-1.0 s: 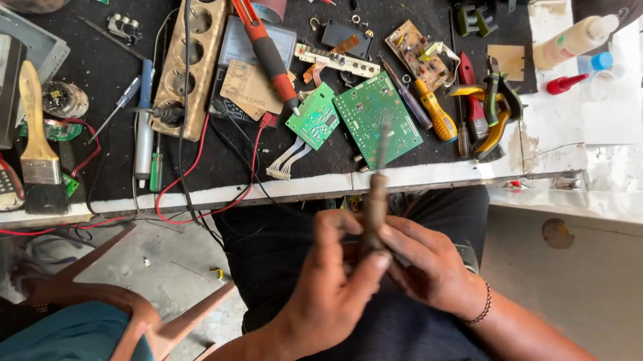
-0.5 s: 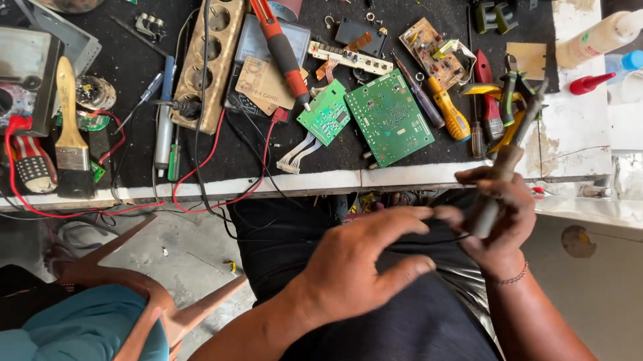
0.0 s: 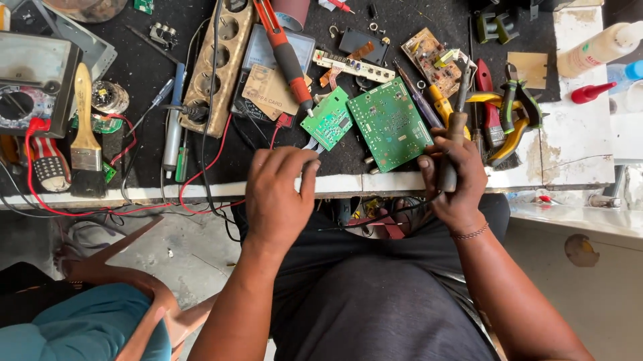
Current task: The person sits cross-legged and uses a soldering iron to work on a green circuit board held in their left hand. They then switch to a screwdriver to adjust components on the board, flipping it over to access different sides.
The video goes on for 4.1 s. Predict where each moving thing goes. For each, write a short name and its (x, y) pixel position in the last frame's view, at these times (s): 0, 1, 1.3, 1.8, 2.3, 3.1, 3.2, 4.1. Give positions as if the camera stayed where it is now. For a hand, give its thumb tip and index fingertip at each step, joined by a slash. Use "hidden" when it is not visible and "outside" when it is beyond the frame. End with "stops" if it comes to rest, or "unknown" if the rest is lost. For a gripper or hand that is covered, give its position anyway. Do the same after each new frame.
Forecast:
soldering iron with brown-grey handle: (456, 130) (449, 124) (448, 124) (442, 128) (444, 124) (452, 125) (452, 127) (460, 136)
small green circuit board with ribbon cable: (329, 118) (326, 128) (325, 124) (278, 75) (324, 122) (330, 120) stops
left hand: (316, 161)/(317, 153) (330, 154)/(327, 150) (325, 162)/(318, 157) (257, 160)/(248, 142) (308, 158)/(300, 151) (368, 163)/(367, 147) (379, 161)/(388, 142) (381, 175)/(382, 150)
right hand: (424, 157)/(439, 137) (391, 173)/(431, 140) (391, 175)/(430, 141) (388, 176)/(425, 145) (389, 176)/(430, 139) (396, 171)/(432, 136) (399, 170)/(432, 136) (407, 174)/(445, 142)

